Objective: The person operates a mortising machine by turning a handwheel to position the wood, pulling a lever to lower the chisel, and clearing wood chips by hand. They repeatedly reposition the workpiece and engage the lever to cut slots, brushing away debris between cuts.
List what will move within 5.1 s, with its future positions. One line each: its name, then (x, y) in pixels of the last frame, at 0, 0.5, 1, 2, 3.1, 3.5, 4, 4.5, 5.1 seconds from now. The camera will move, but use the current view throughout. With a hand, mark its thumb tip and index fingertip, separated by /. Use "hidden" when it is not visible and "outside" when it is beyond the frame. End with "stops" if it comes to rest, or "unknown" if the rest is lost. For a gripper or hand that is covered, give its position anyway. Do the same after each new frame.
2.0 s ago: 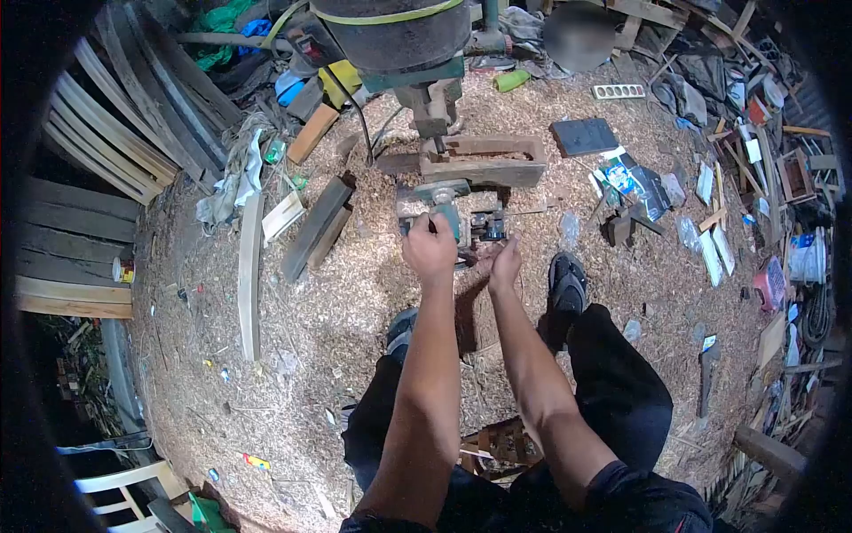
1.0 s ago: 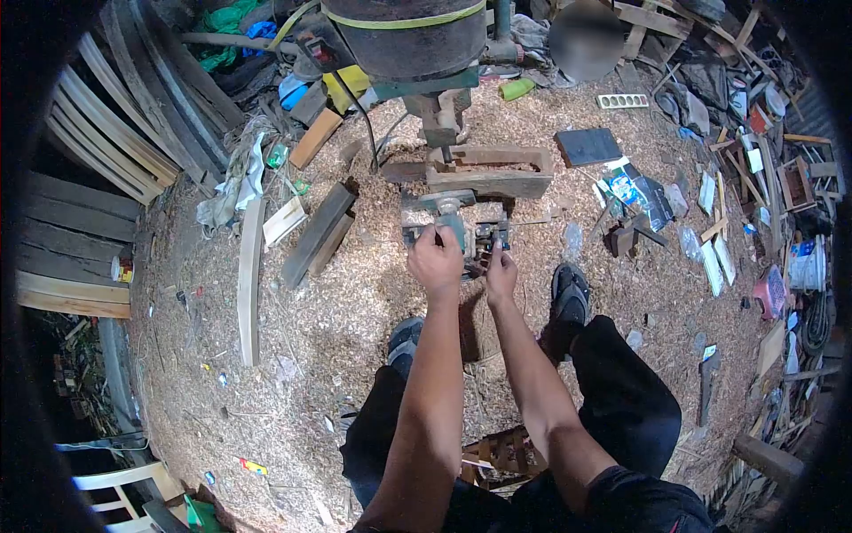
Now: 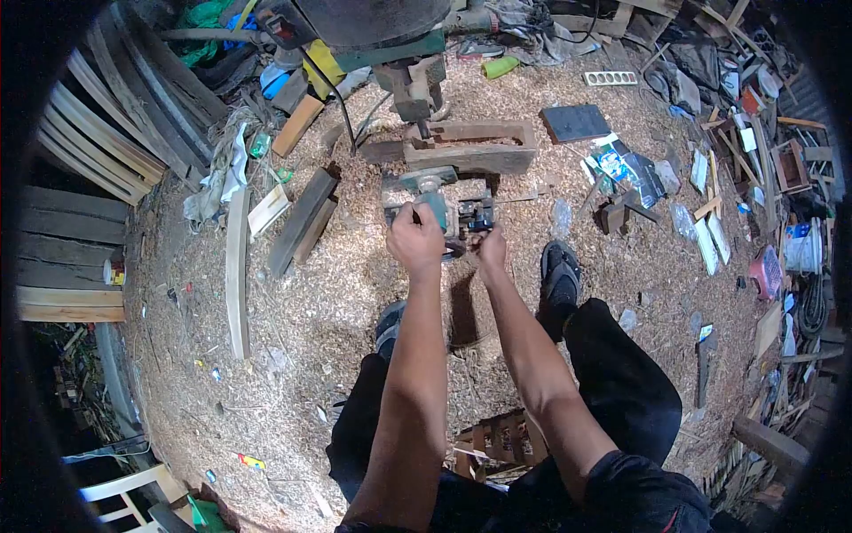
right hand: (494, 218)/(476, 230) (498, 219)/(468, 229) (500, 222)/(474, 224) (498, 219)/(473, 235) (501, 214)/(478, 226) (484, 220)/(485, 221) stops

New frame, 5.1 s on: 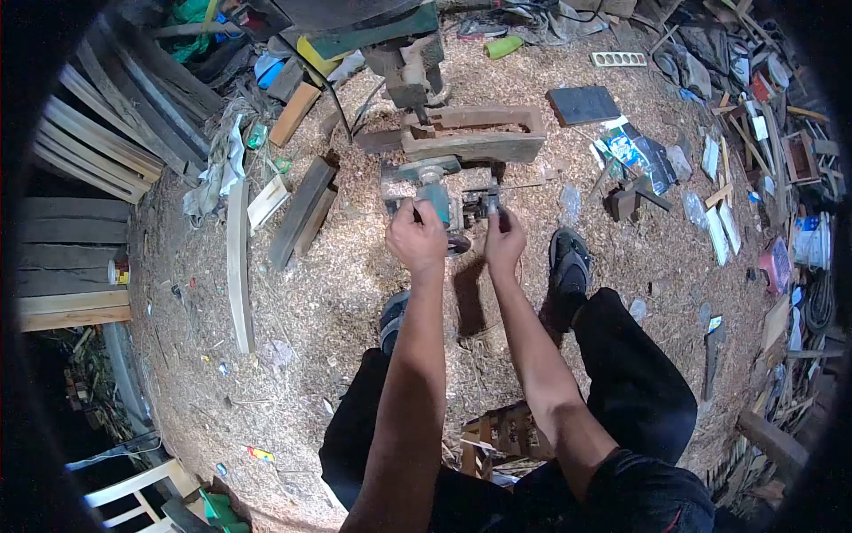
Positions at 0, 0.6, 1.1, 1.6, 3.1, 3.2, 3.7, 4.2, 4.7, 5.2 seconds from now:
right hand: (491, 211)/(496, 210) (502, 206)/(489, 211) (504, 202)/(483, 221) (498, 202)/(473, 223) (501, 206)/(485, 213) (500, 205)/(485, 215) (468, 211)/(452, 232) (464, 221)/(459, 236) stops

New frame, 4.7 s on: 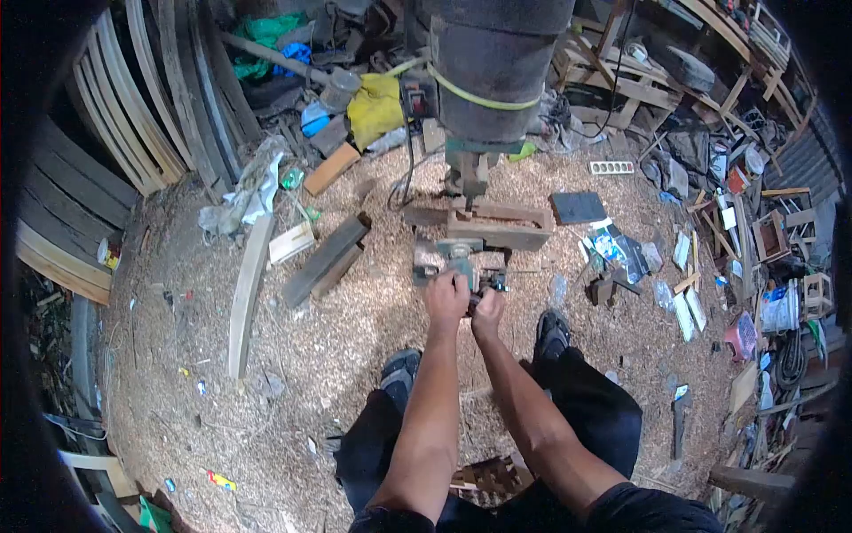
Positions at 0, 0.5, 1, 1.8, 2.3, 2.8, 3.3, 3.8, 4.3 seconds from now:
teal lever with black grip: hidden hidden hidden hidden hidden outside (665, 26) (672, 49) (813, 155)
left hand: (460, 273)/(457, 272) (458, 273)/(457, 272) (405, 149)/(377, 131) (398, 104)/(383, 78) outside outside outside outside outside
right hand: (482, 291)/(477, 300) (483, 291)/(480, 301) (543, 181)/(543, 185) (573, 125)/(571, 132) outside/(597, 10) outside outside outside (675, 22)/(630, 36)

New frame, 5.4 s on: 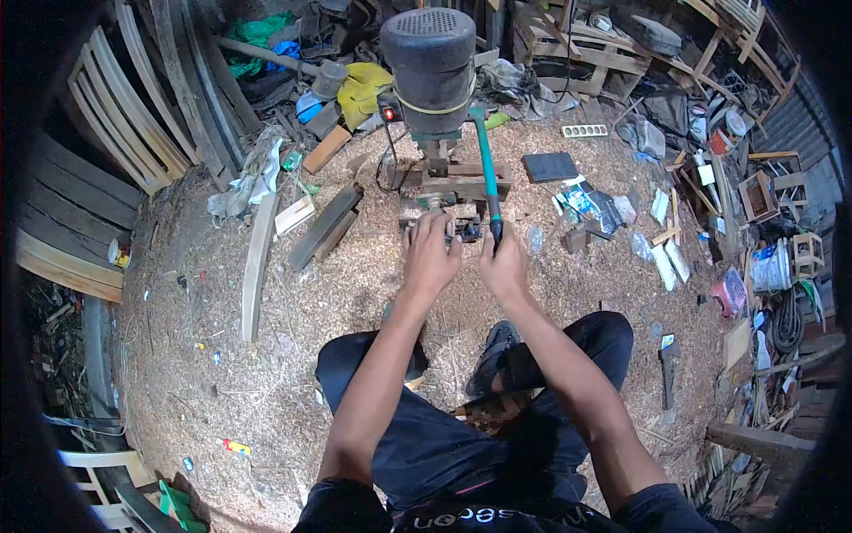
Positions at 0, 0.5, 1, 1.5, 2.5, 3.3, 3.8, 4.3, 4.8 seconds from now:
black handwheel with crank: (433, 253) (433, 253) (433, 253) (433, 253) (439, 239) (434, 243) (444, 239) (444, 242) (441, 245)
teal lever with black grip: (490, 180) (486, 187) (499, 89) (486, 15) (487, 36) stops
left hand: (452, 240)/(445, 216) (456, 232)/(453, 211) (399, 183)/(389, 167) outside (420, 222)/(415, 218) (381, 91)/(371, 92) (426, 216)/(431, 229) stops
right hand: (491, 237)/(497, 230) (486, 244)/(493, 229) (520, 16)/(511, 22) outside (468, 245)/(468, 246) (485, 171)/(486, 178) (492, 201)/(502, 197) (499, 177)/(509, 177) (499, 195)/(511, 183)

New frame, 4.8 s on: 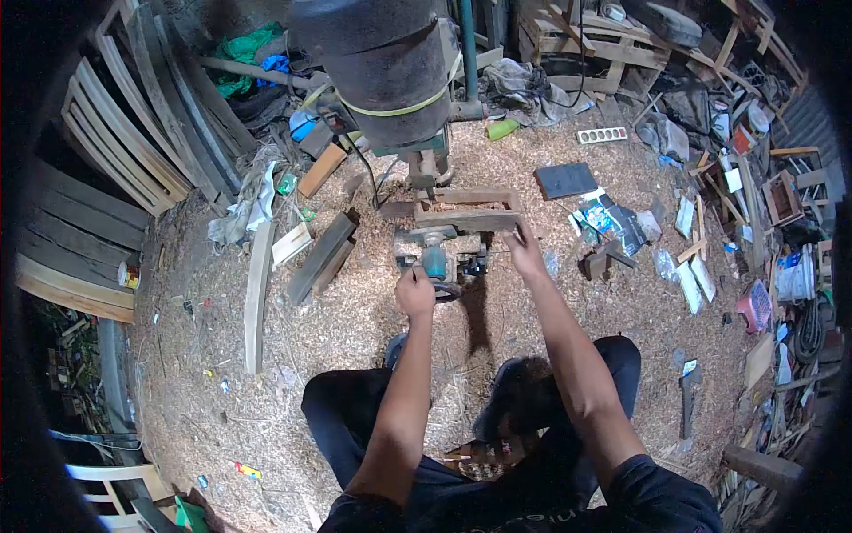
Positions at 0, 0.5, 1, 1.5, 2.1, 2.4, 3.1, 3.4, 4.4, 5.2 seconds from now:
slotted wooden workpiece: (467, 209) (466, 221) (466, 221) (466, 221) (455, 217) (458, 213) (465, 211) (465, 211) (465, 211) (447, 227)
left hand: (415, 264)/(420, 273) (418, 301)/(410, 291) (403, 327)/(400, 313) (414, 313)/(406, 298) (405, 250)/(402, 241) (408, 252)/(406, 244) (412, 274)/(416, 276) (412, 269)/(417, 281) (414, 263)/(412, 264) (384, 246)/(385, 240)
right hand: (504, 232)/(519, 214) (484, 292)/(485, 295) (481, 322)/(484, 318) (470, 289)/(482, 282) (442, 259)/(449, 250) (441, 240)/(448, 229) (439, 281)/(446, 282) (437, 273)/(441, 289) (469, 260)/(474, 262) (480, 223)/(483, 219)

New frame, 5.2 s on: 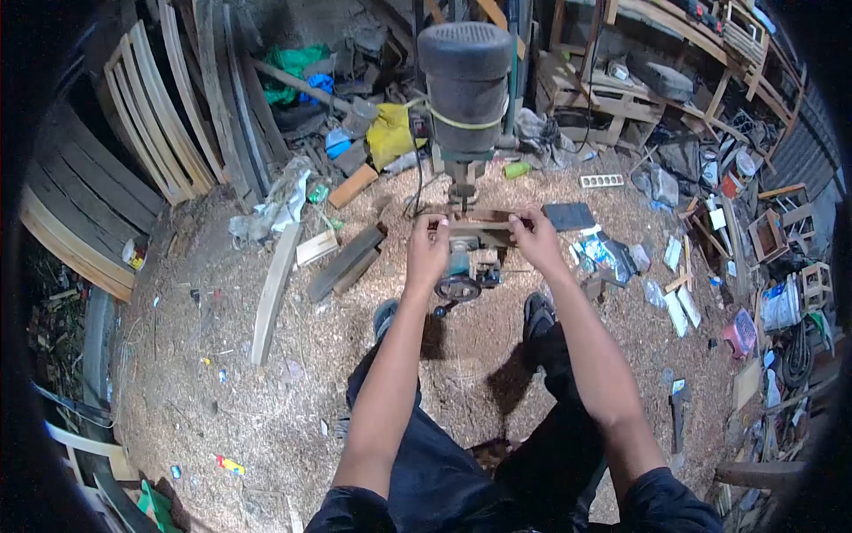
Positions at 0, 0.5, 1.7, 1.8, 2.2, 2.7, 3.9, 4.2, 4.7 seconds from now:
left hand: (446, 222)/(443, 221) (454, 258)/(448, 251) (450, 262)/(454, 258) stops
right hand: (512, 218)/(514, 218) (484, 268)/(486, 271) (501, 279)/(479, 283) (500, 279)/(480, 284) (502, 276)/(479, 280) (500, 277)/(486, 281) (497, 282)/(477, 282) (503, 279)/(481, 285) (499, 279)/(487, 283)

